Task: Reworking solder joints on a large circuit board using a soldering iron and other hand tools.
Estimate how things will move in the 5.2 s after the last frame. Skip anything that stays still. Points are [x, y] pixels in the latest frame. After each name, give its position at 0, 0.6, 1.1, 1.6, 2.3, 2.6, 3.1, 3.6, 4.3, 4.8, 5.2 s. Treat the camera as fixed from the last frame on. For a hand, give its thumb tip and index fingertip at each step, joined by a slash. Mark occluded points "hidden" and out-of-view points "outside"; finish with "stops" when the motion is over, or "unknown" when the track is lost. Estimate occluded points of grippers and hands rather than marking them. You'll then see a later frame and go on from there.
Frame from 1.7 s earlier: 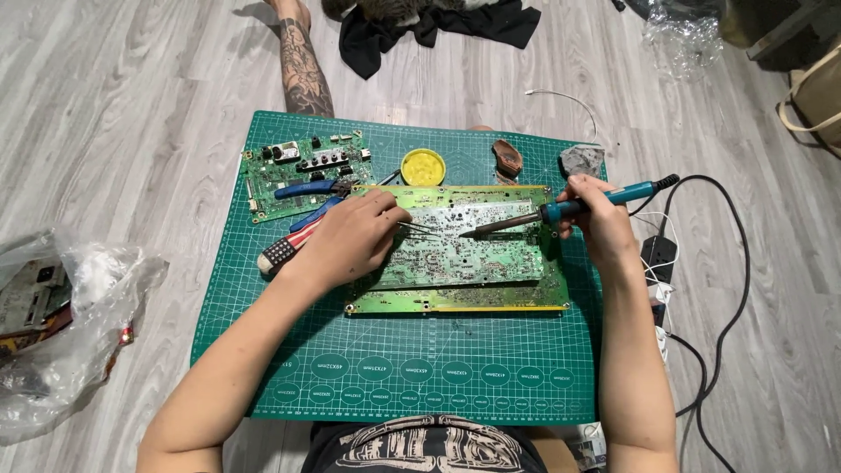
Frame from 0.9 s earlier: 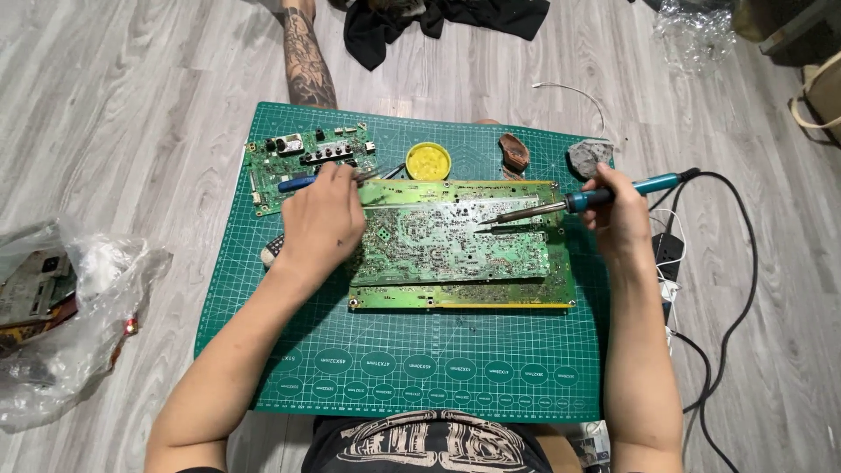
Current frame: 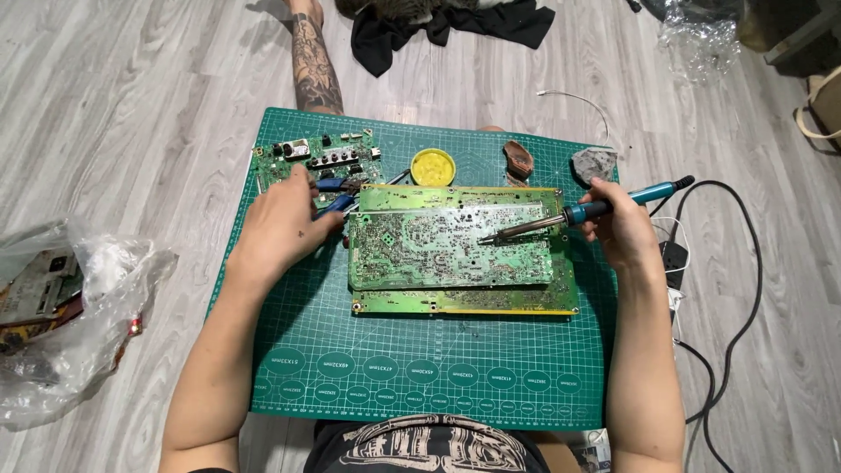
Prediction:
teal soldering iron: [585, 212] [591, 198] [580, 200] [577, 199] [579, 200] [580, 199] [584, 199] [613, 196] [593, 216] [599, 222] [612, 218]
screwdriver with stars-and-stripes handle: [335, 222] [334, 222] [336, 222] [339, 216] [343, 215] [343, 213] [345, 211] [351, 207] stops
left hand: [330, 217]/[310, 199] [324, 241]/[312, 197] [327, 247]/[310, 204] [338, 233]/[323, 197] [332, 245]/[320, 201] [333, 245]/[322, 200] [342, 242]/[327, 200] [352, 221]/[336, 228] [351, 216]/[332, 227] [357, 223]/[332, 240] [359, 217]/[339, 222]
right hand: [597, 178]/[585, 200] [625, 177]/[600, 189] [617, 176]/[590, 192] [615, 176]/[589, 193] [614, 177]/[590, 192] [615, 176]/[590, 192] [619, 177]/[596, 191] [648, 177]/[627, 191] [623, 165]/[599, 197] [621, 178]/[611, 204] [630, 175]/[619, 200]

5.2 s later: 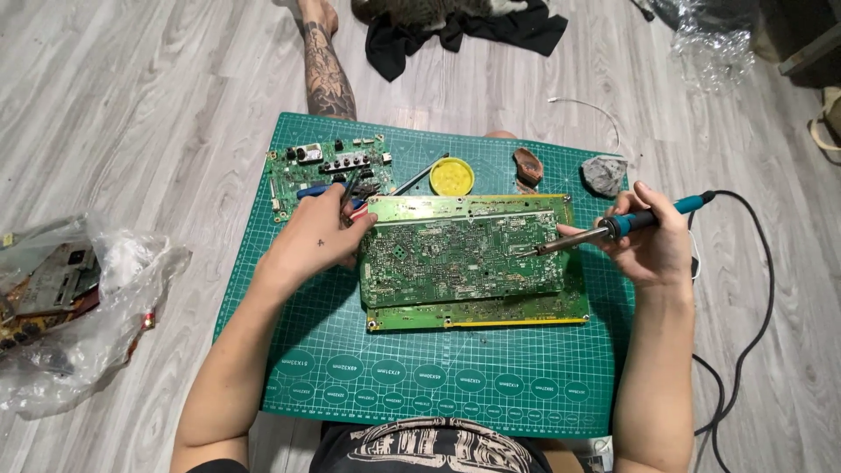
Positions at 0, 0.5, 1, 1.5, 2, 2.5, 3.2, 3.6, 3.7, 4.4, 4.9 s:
teal soldering iron: [623, 225] [634, 222] [648, 224] [632, 224] [593, 226] [579, 227] [578, 228] [577, 234] [579, 229] [589, 227] [593, 226]
metal tweezers: [350, 188] [345, 170] [343, 170] [365, 186] [395, 214] [423, 241] [423, 240] [425, 245] [428, 245] [430, 239] [432, 239]
narrow green circuit board: [463, 258] [467, 240] [467, 241] [476, 248] [478, 254] stops
left hand: [370, 220]/[349, 224] [378, 211]/[350, 202] [375, 209]/[349, 208] [392, 219]/[363, 218] [398, 211]/[378, 223] [415, 231]/[408, 234] [411, 241]/[406, 235] [418, 238]/[412, 236] [422, 238]/[418, 236] stops
right hand: [642, 183]/[630, 207] [656, 183]/[648, 203] [669, 185]/[658, 204] [655, 183]/[642, 206] [607, 190]/[600, 216] [593, 191]/[587, 218] [588, 194]/[581, 221] [589, 196]/[583, 221] [594, 195]/[587, 220] [605, 190]/[601, 217] [615, 188]/[609, 215]

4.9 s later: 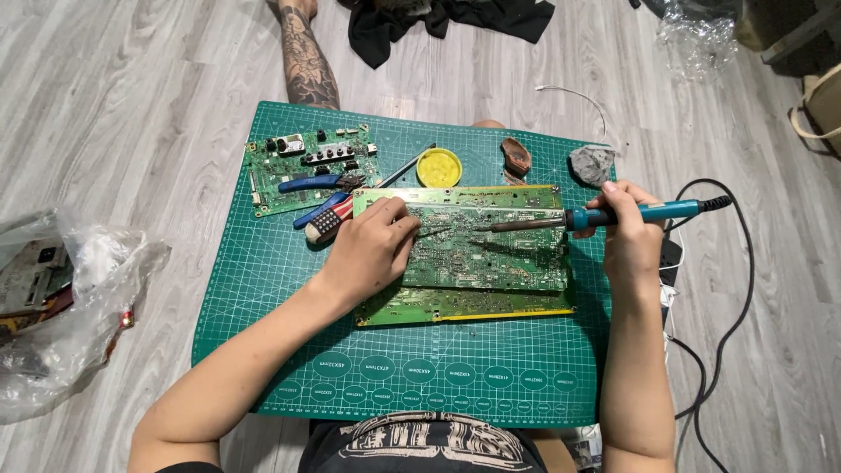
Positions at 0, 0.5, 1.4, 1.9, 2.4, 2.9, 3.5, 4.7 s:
teal soldering iron: [587, 218] [587, 218] [559, 219] stops
metal tweezers: [424, 231] [376, 186] [384, 208] [395, 214] [400, 223] [404, 230] [408, 237] [410, 239]
left hand: [414, 224]/[415, 229] [366, 181]/[368, 185] [378, 210]/[379, 206] [383, 216]/[387, 206] [387, 225]/[392, 213] [390, 229]/[396, 217] [396, 227]/[396, 224] [393, 234]/[401, 221]
right hand: [610, 179]/[604, 206] [607, 181]/[602, 208] [568, 192]/[563, 213] [572, 197]/[572, 221] [572, 195]/[573, 219] [569, 191]/[569, 216] [566, 195]/[561, 217] [572, 192]/[573, 217]

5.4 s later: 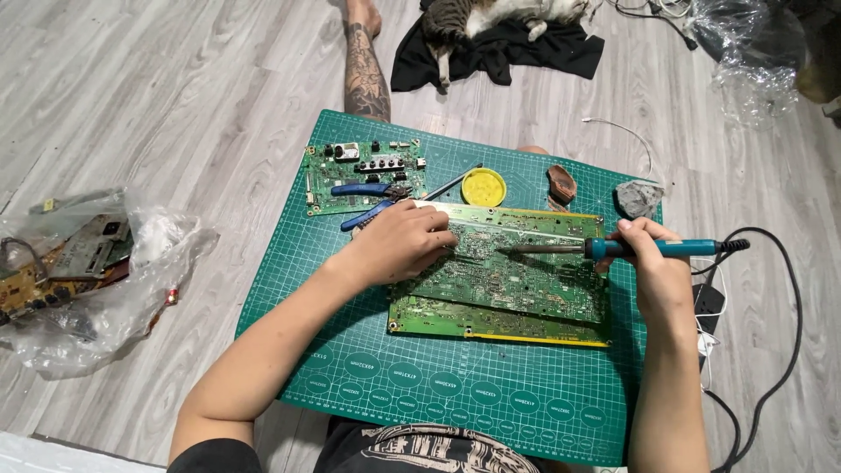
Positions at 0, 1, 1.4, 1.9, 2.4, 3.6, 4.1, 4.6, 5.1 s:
metal tweezers: [456, 254] [454, 254] [456, 256] [455, 257] [457, 259] [458, 259] [459, 259] [466, 267] [470, 263]
right hand: [626, 223]/[624, 247] [642, 221]/[632, 238] [643, 221]/[638, 237] [641, 221]/[636, 234] [638, 223]/[629, 235] [644, 221]/[628, 236] [639, 223]/[624, 236] [633, 219]/[621, 241] [631, 222]/[622, 246]

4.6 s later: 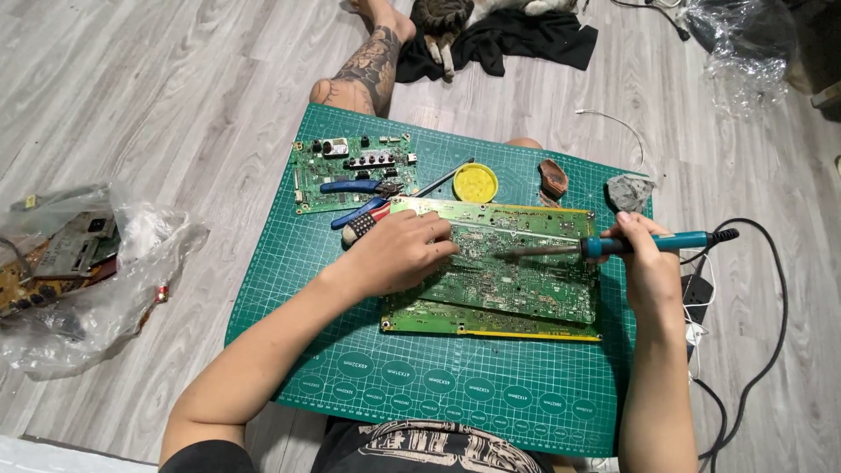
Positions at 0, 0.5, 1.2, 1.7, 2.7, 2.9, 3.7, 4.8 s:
metal tweezers: [457, 263] [462, 258] [464, 259] [460, 263] [460, 257] [461, 251] [465, 244] [470, 249]
right hand: [625, 213]/[612, 235] [622, 216]/[613, 239] [624, 213]/[613, 240] [625, 214]/[612, 242] [628, 215]/[625, 243] stops

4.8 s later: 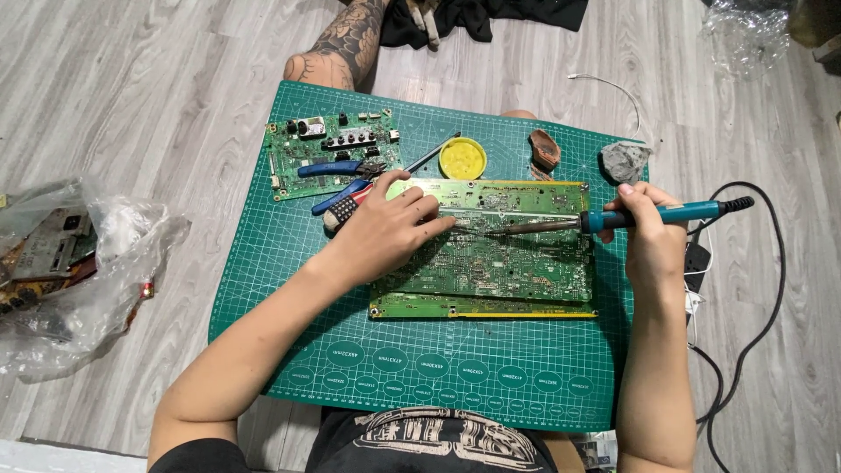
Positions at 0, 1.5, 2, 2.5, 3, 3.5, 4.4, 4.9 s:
metal tweezers: [456, 229] [454, 219] [433, 186] [419, 181] [415, 154] [376, 150] [436, 189] [442, 199]
left hand: [425, 215]/[446, 220] [417, 211]/[448, 211] [413, 189]/[426, 185] [394, 189]/[413, 179] [387, 172]/[412, 144] [349, 157]/[384, 138] [404, 184]/[431, 187] [427, 194]/[437, 196]
right hand: [625, 183]/[621, 211] [638, 178]/[617, 203] [644, 173]/[624, 199] [638, 172]/[618, 197] [635, 182]/[617, 199] stops

